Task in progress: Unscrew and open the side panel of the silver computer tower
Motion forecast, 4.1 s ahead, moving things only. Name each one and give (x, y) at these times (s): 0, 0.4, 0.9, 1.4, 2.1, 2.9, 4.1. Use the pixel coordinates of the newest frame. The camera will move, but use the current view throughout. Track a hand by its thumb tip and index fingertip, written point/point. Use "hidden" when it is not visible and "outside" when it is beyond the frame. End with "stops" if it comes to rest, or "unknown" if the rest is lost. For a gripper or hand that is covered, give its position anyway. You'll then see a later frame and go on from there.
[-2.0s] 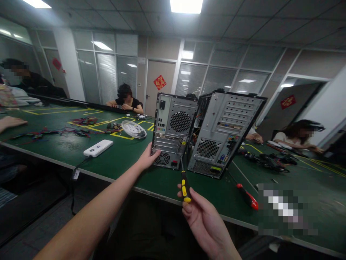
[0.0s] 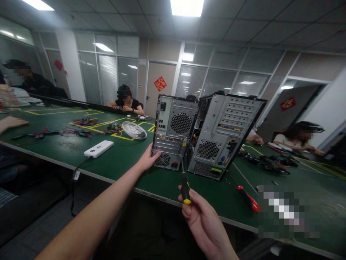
yellow and black screwdriver: (184, 186) (184, 186) (184, 186) (185, 185) (186, 185) (205, 191) hidden
right hand: (189, 190)/(182, 188) (186, 191)/(181, 189) (187, 190)/(181, 188) (189, 188)/(182, 187) (190, 188)/(182, 186) (210, 199)/(199, 193) unknown

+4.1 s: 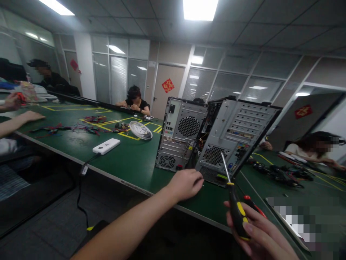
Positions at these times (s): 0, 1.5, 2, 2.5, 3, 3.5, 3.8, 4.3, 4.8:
yellow and black screwdriver: hidden (160, 186) (155, 185) (152, 181) stops
left hand: (201, 180)/(200, 181) (158, 160)/(159, 148) stops

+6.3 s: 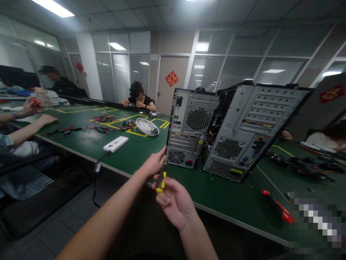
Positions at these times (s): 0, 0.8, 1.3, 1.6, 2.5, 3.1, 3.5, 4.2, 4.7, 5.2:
right hand: (164, 178)/(157, 177) (164, 177)/(159, 177) (164, 177)/(163, 182) (165, 177)/(160, 178) (165, 178)/(160, 179) (163, 177)/(162, 181) (165, 179)/(160, 180) (165, 180)/(158, 179) (164, 178)/(161, 180) (163, 177)/(162, 181)

